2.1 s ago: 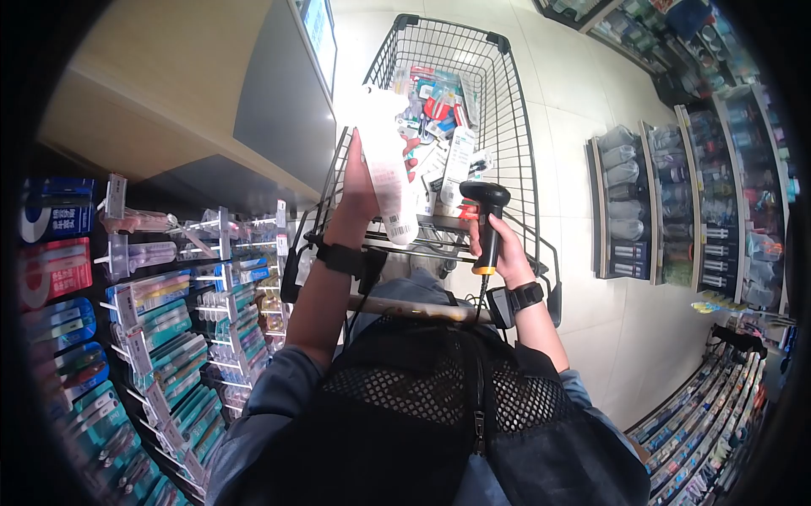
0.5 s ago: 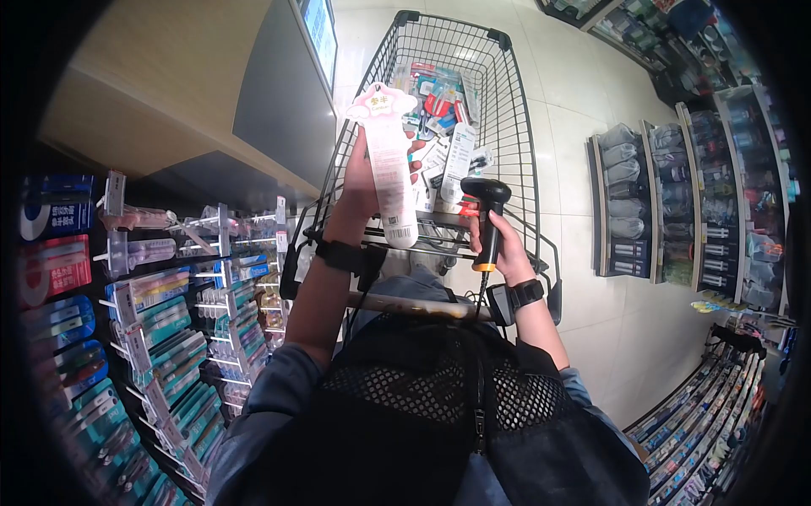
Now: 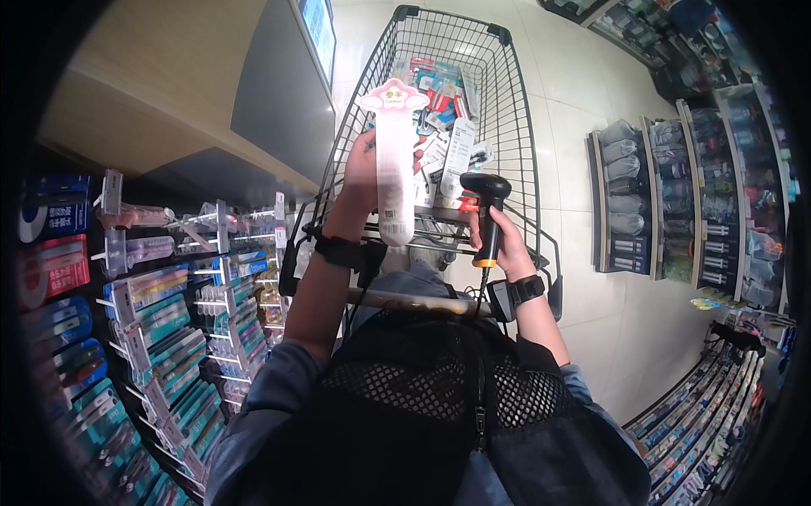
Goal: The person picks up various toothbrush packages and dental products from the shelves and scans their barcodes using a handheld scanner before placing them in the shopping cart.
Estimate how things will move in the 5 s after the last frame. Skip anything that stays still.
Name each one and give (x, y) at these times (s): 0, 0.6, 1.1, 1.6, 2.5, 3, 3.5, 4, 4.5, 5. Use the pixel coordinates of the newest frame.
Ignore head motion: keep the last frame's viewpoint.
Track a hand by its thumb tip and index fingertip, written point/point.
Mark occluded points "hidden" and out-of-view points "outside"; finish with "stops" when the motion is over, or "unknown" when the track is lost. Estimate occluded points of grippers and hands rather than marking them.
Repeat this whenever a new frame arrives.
black handheld barcode scanner: (487, 205) (486, 204) (487, 202) (477, 207) (459, 230) (457, 229) (472, 223) (464, 225) (458, 229) (455, 236)
pink and white star-topped toothbrush package: (395, 161) (392, 167) (378, 152) (380, 142) (397, 134) (396, 131) (402, 150) stops
left hand: (377, 131)/(420, 137) (387, 143)/(407, 140) (371, 143)/(389, 132) (386, 140)/(389, 121) (349, 128)/(389, 116) (355, 126)/(389, 117) (403, 157)/(414, 154) (404, 211)/(407, 206) (331, 296)/(323, 301) (334, 287)/(324, 296)

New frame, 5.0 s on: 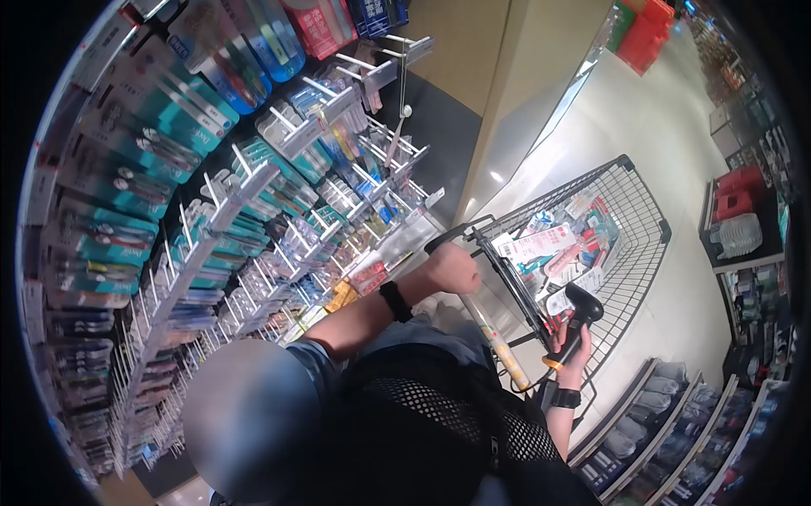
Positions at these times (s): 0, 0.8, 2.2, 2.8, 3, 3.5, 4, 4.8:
black wire shopping cart: (566, 257) (580, 281) (531, 408) (482, 442) (468, 453) (423, 467) (393, 492) (411, 484)
black handheld barcode scanner: (579, 316) (601, 363) (555, 499) outside outside outside outside (475, 383)
left hand: (474, 275)/(456, 274) (504, 349)/(485, 355) outside outside outside outside outside (527, 434)/(524, 442)
right hand: (584, 323)/(568, 313) (606, 378)/(590, 352) (560, 505)/(544, 500) outside outside outside outside (523, 388)/(519, 380)

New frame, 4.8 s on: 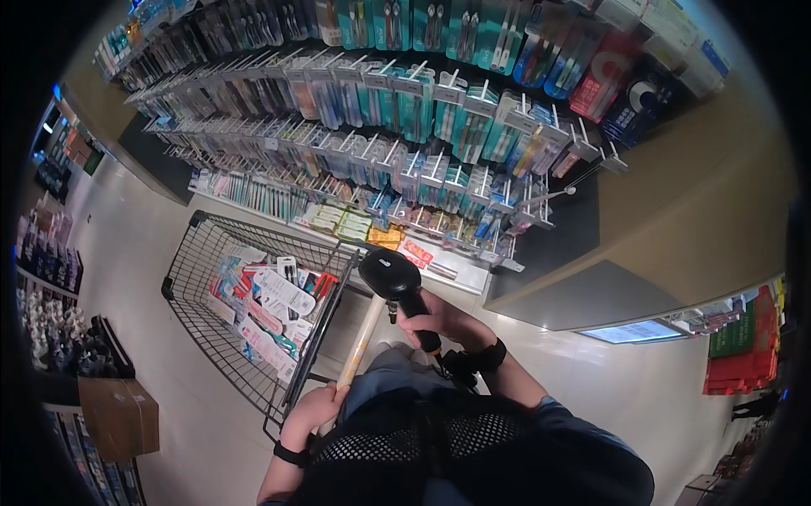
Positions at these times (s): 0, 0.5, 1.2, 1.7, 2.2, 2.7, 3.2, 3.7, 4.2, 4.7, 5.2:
black wire shopping cart: (264, 310) (268, 279) (297, 243) (297, 243) (297, 243) (297, 243) (297, 243) (297, 243) (294, 256) (285, 262) (285, 267)
black handheld barcode scanner: (398, 286) (376, 221) (416, 168) (439, 167) (443, 169) (447, 169) (450, 169) (443, 172) (405, 179) (371, 195) (366, 205)
teal single black toothbrush package: hidden hidden (415, 107) (416, 103) (417, 111) (420, 120) (411, 122) (359, 135) (307, 217) (294, 233) (296, 247)
left hand: (347, 389)/(335, 395) (373, 308)/(356, 308) (393, 215)/(381, 237) (418, 121)/(403, 110) (426, 122)/(406, 111) (418, 118)/(414, 117) (406, 126)/(409, 123) (356, 150)/(351, 147) (289, 229)/(285, 225) (286, 248)/(283, 240) (286, 260)/(279, 257)
right hand: (406, 325)/(409, 323) (380, 245)/(377, 239) (422, 186)/(419, 185) (454, 183)/(447, 183) (458, 187)/(452, 188) (460, 188)/(454, 190) (466, 182)/(450, 185) (460, 186)/(446, 189) (425, 193)/(413, 198) (388, 206)/(384, 213) (386, 217)/(377, 220)

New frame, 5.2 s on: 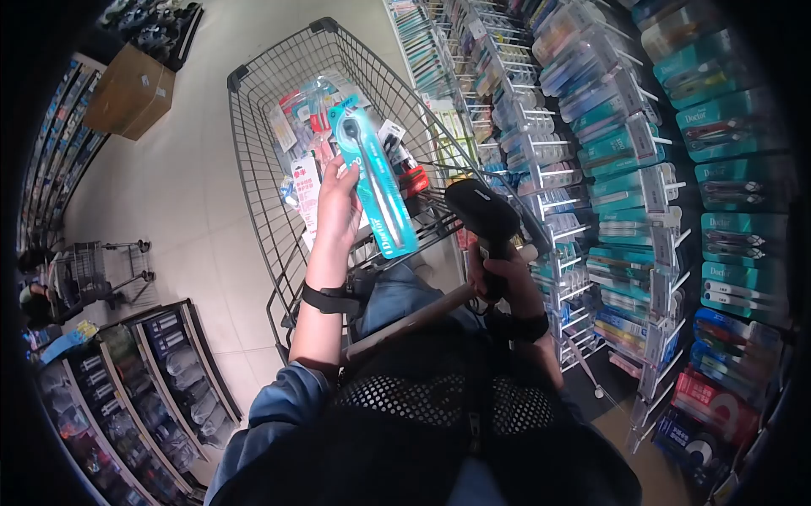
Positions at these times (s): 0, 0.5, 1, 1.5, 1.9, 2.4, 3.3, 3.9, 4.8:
black wire shopping cart: (348, 164) (350, 167) (337, 111) stops
black handheld barcode scanner: (488, 223) (475, 239) (438, 276) (434, 273) (427, 270) (429, 269) (488, 227) (477, 226) (456, 208)
teal single black toothbrush package: (373, 178) (342, 200) (332, 191) (326, 188) (317, 182) (316, 181) (335, 186) (329, 180) (327, 174)
left hand: (355, 165)/(353, 150) (313, 165)/(361, 159) (289, 168)/(350, 151) (281, 170)/(331, 144) (270, 173)/(314, 142) (267, 173)/(310, 139) (293, 169)/(332, 146) (289, 164)/(325, 144) (307, 151)/(322, 138)
right hand: (486, 263)/(476, 247) (470, 285)/(469, 263) (448, 320)/(441, 302) (445, 311)/(439, 296) (437, 305)/(432, 295) (440, 303)/(429, 295) (486, 251)/(474, 231) (478, 249)/(466, 232) (458, 222)/(449, 222)

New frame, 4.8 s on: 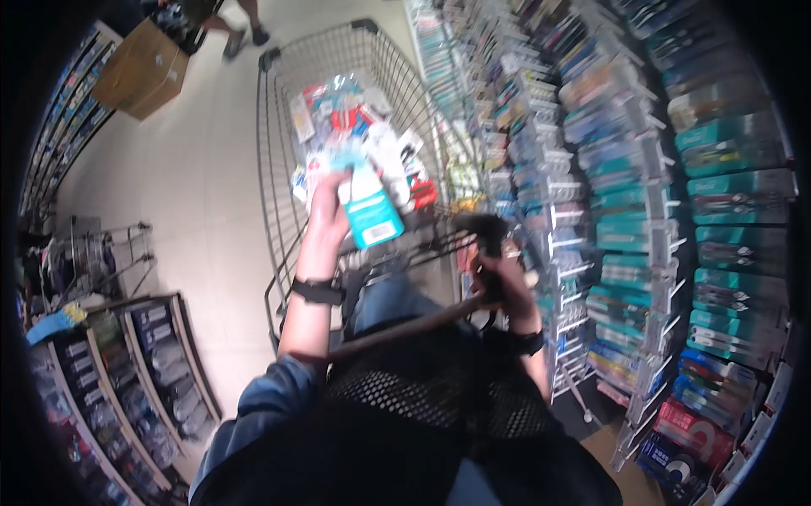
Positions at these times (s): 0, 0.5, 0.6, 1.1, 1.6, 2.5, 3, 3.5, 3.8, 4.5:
black handheld barcode scanner: (488, 248) (471, 219) (472, 215) (501, 211) (518, 218) (522, 218) (515, 216) (508, 216) (513, 202) (504, 202)
teal single black toothbrush package: (361, 196) (330, 149) (333, 146) (344, 116) stops
teal twin pack of white and yellow toothbrushes: hidden (721, 150) (721, 150) (721, 150) (719, 155) (673, 121) (466, 111) (419, 107) (401, 117) (394, 121)
left hand: (347, 171)/(361, 158) (333, 143)/(338, 126) (334, 136)/(338, 125) (541, 44)/(545, 47) (714, 155)/(709, 139) (676, 103)/(674, 109) (450, 106)/(462, 106) (398, 105)/(412, 100) (390, 122)/(398, 109) (381, 129)/(379, 104)
right hand: (489, 261)/(479, 259) (462, 230)/(457, 223) (460, 224)/(459, 222) (483, 233)/(490, 214) (507, 229)/(504, 221) (514, 225)/(509, 223) (501, 233)/(507, 215) (484, 237)/(500, 215) (487, 218)/(500, 206) (489, 211)/(495, 199)

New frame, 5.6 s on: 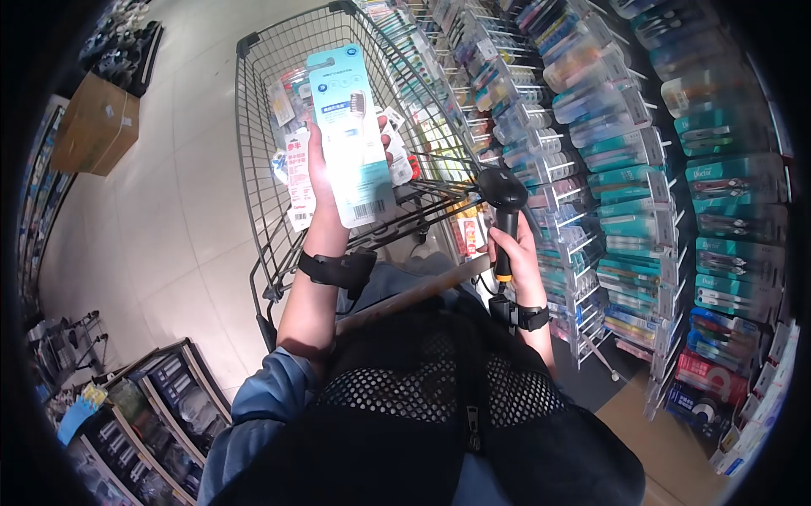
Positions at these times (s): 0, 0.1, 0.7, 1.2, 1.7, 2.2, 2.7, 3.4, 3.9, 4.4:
black handheld barcode scanner: (504, 209) (502, 209) (506, 210) (496, 218) (467, 226) (453, 236) (452, 236) (482, 217) (487, 212) (494, 191)
teal twin pack of white and yellow toothbrushes: (351, 137) (352, 135) (361, 136) (365, 137) (344, 137) (344, 138) (345, 136) (351, 160) (336, 145) (389, 119)
left hand: (314, 126)/(364, 104) (314, 126)/(363, 105) (325, 124)/(371, 106) (329, 125)/(376, 108) (306, 130)/(349, 108) (306, 131)/(349, 109) (309, 130)/(351, 109) (339, 142)/(351, 134) (309, 137)/(312, 135) (389, 66)/(396, 66)
right hand: (493, 229)/(496, 208) (491, 231)/(494, 210) (494, 231)/(496, 213) (492, 256)/(488, 226) (467, 260)/(457, 235) (459, 272)/(448, 255) (456, 277)/(446, 252) (475, 238)/(473, 224) (481, 235)/(479, 216) (490, 213)/(486, 197)

